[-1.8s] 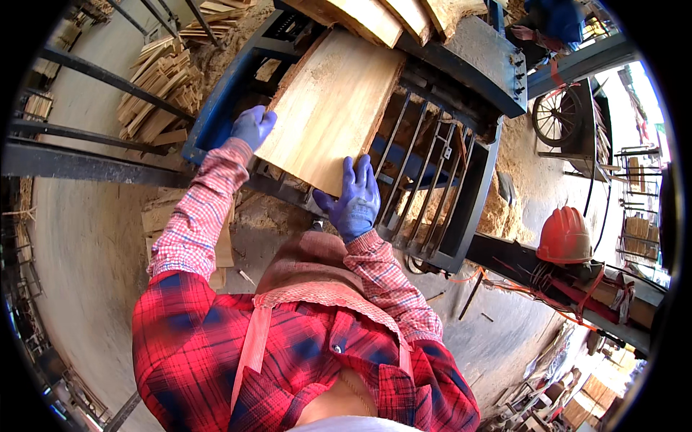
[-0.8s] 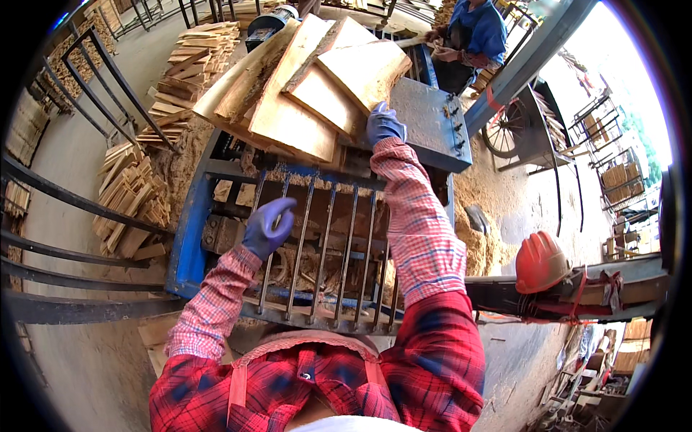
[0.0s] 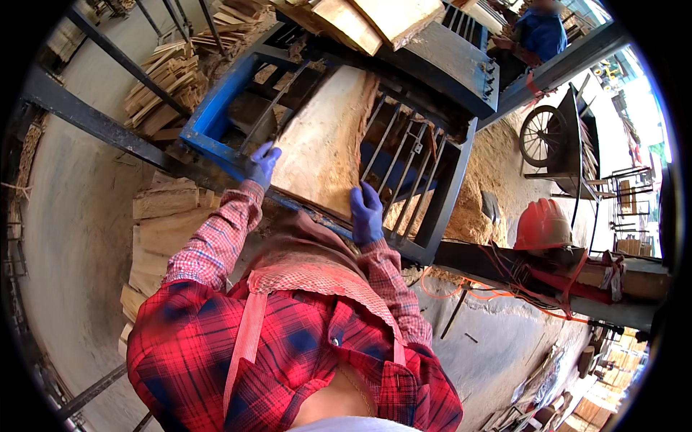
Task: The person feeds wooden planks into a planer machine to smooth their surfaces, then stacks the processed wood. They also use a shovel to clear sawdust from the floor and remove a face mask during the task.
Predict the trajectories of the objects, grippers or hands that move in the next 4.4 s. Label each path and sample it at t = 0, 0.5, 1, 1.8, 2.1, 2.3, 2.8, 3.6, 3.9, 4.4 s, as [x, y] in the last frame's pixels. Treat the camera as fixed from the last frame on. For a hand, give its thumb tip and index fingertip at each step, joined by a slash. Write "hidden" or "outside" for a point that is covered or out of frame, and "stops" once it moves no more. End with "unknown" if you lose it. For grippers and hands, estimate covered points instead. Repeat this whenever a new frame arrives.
tapered plank with bark edges: [324, 140] [322, 87] [346, 53] hidden hidden hidden hidden hidden hidden hidden
pale plank with bark edges: [397, 13] [397, 13] [394, 7] [405, 107] [357, 157] [327, 154] [294, 113] [335, 65] [338, 49] hidden
long thick plank with bark edge: [348, 24] [348, 24] [348, 24] [348, 24] [348, 24] [348, 24] [348, 24] [378, 10] [425, 37] [381, 138]
left hand: [281, 147]/[277, 141] [282, 113]/[278, 106] [338, 74]/[337, 70] [352, 118]/[351, 113] [307, 161]/[305, 160] [281, 161]/[277, 154] [250, 125]/[246, 123] [324, 73]/[322, 66] [371, 70]/[375, 80] [340, 151]/[345, 143]
right hand: [353, 191]/[359, 181] [317, 170]/[332, 144] [404, 50]/[407, 60] [412, 162]/[402, 160] [364, 201]/[365, 192] [337, 193]/[334, 188] [273, 186]/[300, 148] [365, 66]/[389, 51] [398, 83]/[404, 83] [376, 213]/[370, 205]

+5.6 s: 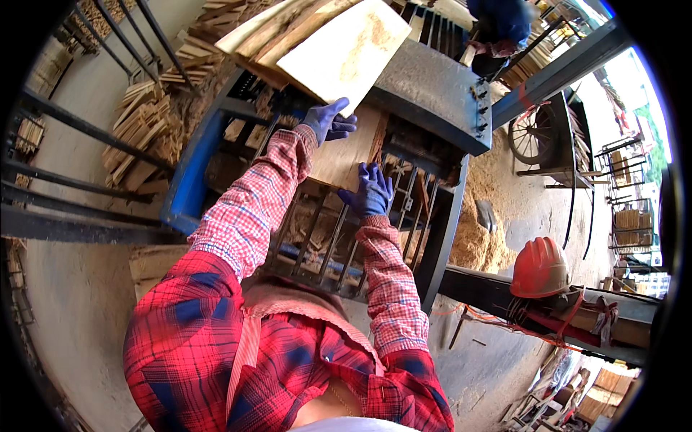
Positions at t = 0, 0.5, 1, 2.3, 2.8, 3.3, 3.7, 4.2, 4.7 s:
smooth pale wooden slab: [346, 52] [418, 128] [332, 216] [355, 117] hidden hidden hidden hidden hidden
rough knotty brown slab: [297, 32] [297, 32] hidden [315, 29] [325, 177] [284, 183] [303, 148] [309, 118] hidden
narrow yellowish wooden slab: [268, 29] [268, 29] [268, 29] [268, 29] [268, 29] [268, 29] [268, 29] [318, 32] [340, 123]
left hand: [348, 100]/[347, 112] [353, 161]/[354, 152] [294, 229]/[284, 215] [323, 78]/[327, 62] [289, 202]/[273, 182] [254, 195]/[251, 190] [283, 168]/[274, 153] [293, 65]/[279, 53] [331, 90]/[337, 93]
right hand: [343, 191]/[367, 163] [431, 178]/[429, 167] [338, 277]/[339, 260] [351, 137]/[347, 140] [333, 229]/[325, 224] [272, 265]/[295, 226] [294, 216]/[310, 183] [337, 79]/[330, 80] [361, 203]/[356, 199]

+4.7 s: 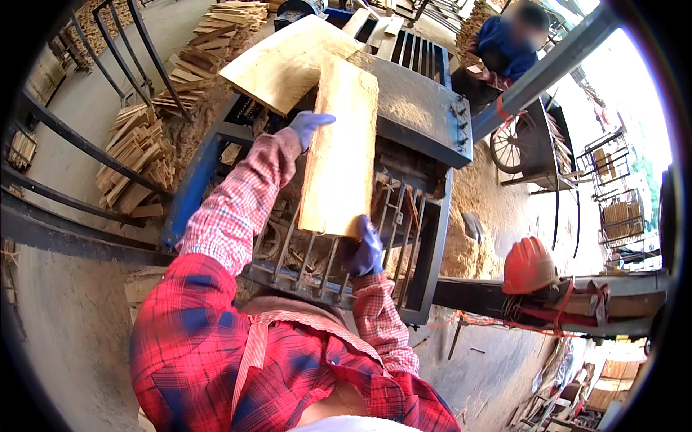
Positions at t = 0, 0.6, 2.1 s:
narrow yellowish wooden slab: [341, 146] [332, 235] [362, 223]
left hand: [330, 116]/[335, 120] [289, 240]/[294, 228] [331, 242]/[321, 230]
right hand: [359, 219]/[353, 216] [381, 280]/[374, 268] [345, 295]/[370, 265]

